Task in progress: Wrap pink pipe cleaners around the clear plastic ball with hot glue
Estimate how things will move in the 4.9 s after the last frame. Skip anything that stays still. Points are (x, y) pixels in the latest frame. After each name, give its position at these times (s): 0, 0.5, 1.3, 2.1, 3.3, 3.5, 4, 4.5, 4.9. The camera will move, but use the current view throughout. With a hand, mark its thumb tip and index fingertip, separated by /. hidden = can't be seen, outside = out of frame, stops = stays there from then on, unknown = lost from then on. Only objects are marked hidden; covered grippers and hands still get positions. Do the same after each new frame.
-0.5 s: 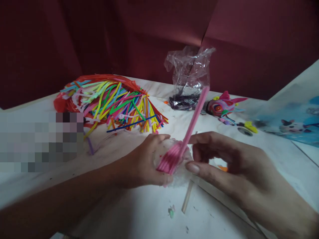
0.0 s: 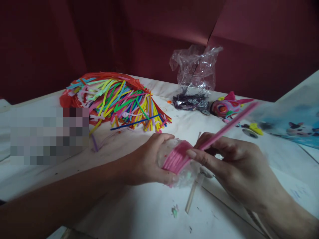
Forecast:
clear plastic ball with pink pipe cleaners: (178, 163) (179, 164) (181, 166) (184, 169) (183, 169) (183, 169) (181, 171) (182, 169) (184, 169)
left hand: (178, 183)/(174, 139) (178, 185)/(176, 141) (183, 172)/(181, 145) (187, 166)/(181, 146) (188, 170)/(180, 146) (188, 169)/(182, 148) (181, 155)/(178, 142) (172, 135)/(173, 136) (195, 188)/(178, 136)
right hand: (190, 150)/(194, 159) (191, 149)/(191, 155) (189, 151)/(188, 152) (193, 153)/(187, 153) (189, 154)/(189, 157) (189, 152)/(185, 154) (193, 152)/(190, 156) (195, 152)/(193, 156) (195, 152)/(194, 155)

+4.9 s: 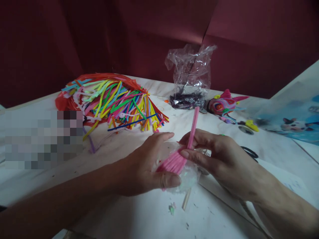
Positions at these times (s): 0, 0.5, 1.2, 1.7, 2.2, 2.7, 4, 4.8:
left hand: (184, 184)/(170, 135) (176, 185)/(178, 141) (171, 180)/(177, 141) (170, 190)/(174, 140) (176, 163)/(178, 141) (179, 165)/(176, 145) (174, 164)/(174, 145) (175, 161)/(173, 143)
right hand: (185, 150)/(186, 152) (183, 148)/(185, 150) (182, 148)/(186, 150) (184, 148)/(187, 151) (183, 148)/(185, 151) (185, 147)/(186, 152) (186, 152)/(181, 145) (185, 151)/(182, 147)

